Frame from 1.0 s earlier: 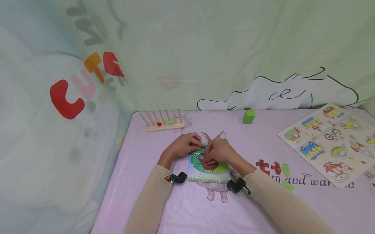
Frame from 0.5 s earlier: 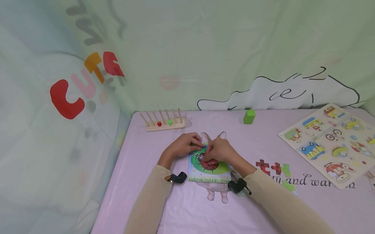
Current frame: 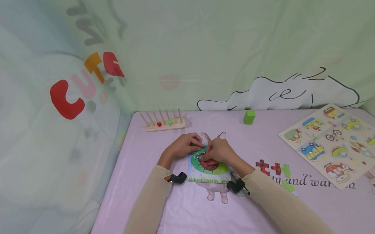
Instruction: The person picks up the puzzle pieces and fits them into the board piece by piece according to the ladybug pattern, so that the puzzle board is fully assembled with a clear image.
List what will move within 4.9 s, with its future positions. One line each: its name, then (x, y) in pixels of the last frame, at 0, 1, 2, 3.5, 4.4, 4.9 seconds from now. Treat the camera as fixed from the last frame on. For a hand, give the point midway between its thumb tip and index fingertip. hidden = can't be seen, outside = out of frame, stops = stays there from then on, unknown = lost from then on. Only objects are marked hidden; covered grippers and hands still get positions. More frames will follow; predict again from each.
left hand: (212, 148) (204, 160) stops
right hand: (213, 158) (210, 160) (210, 161) (227, 155) (265, 163) (270, 166)

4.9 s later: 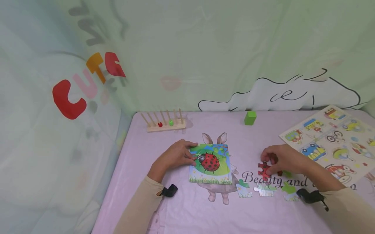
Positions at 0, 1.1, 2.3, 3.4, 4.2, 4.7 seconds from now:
red black-spotted puzzle piece: (265, 171) (243, 160) (213, 159) (209, 159) stops
left hand: (203, 162) (204, 162) (204, 162) (204, 162) (204, 162) (212, 159)
right hand: (271, 167) (249, 159) (225, 155) (221, 159) stops

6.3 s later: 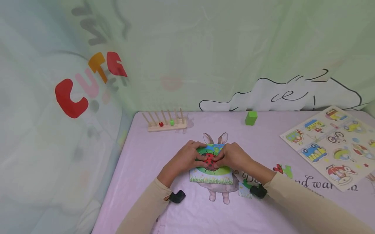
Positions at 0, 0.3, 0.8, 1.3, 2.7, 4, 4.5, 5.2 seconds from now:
red and green puzzle piece: (283, 170) (283, 170) (283, 170) (283, 170) (281, 170) (255, 161) (234, 161) (223, 163)
right hand: (222, 164) (222, 163) (222, 164) (225, 162) (282, 169) (261, 159) (245, 156) (235, 159)

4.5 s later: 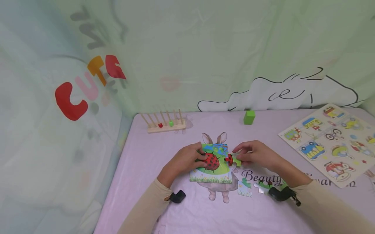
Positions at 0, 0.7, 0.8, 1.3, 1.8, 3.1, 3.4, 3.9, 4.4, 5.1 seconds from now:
red and green puzzle piece: (233, 160) (221, 162) stops
left hand: (215, 162) (215, 162) (215, 162) (215, 161) (215, 162) (221, 164) (223, 161) stops
right hand: (243, 155) (234, 158) (233, 158) (233, 159) stops

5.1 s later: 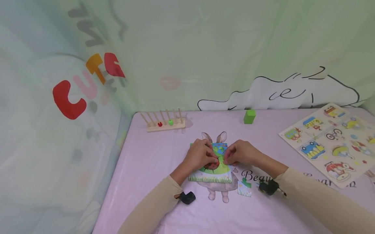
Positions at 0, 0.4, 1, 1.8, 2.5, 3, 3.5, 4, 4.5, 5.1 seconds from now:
white and green corner puzzle piece: (244, 188) (244, 188) (245, 186) (243, 176) (242, 175) (241, 173) (242, 173) (236, 168) (220, 167) (207, 169)
left hand: (226, 160) (221, 162) (208, 162) stops
right hand: (233, 161) (241, 171) (251, 183) (251, 174) (251, 172) (250, 170) (252, 170) (246, 166) (229, 163) (217, 163)

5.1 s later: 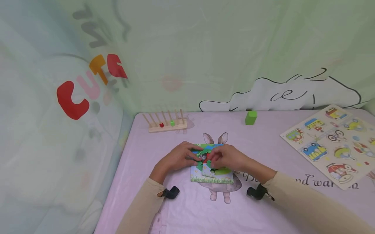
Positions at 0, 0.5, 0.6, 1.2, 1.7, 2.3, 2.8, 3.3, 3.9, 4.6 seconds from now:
white and green corner puzzle piece: (209, 170) (201, 171) stops
right hand: (219, 163) (213, 165) (213, 165) (213, 164) (214, 172) (214, 170) (213, 171) (213, 167) (212, 165) (212, 169)

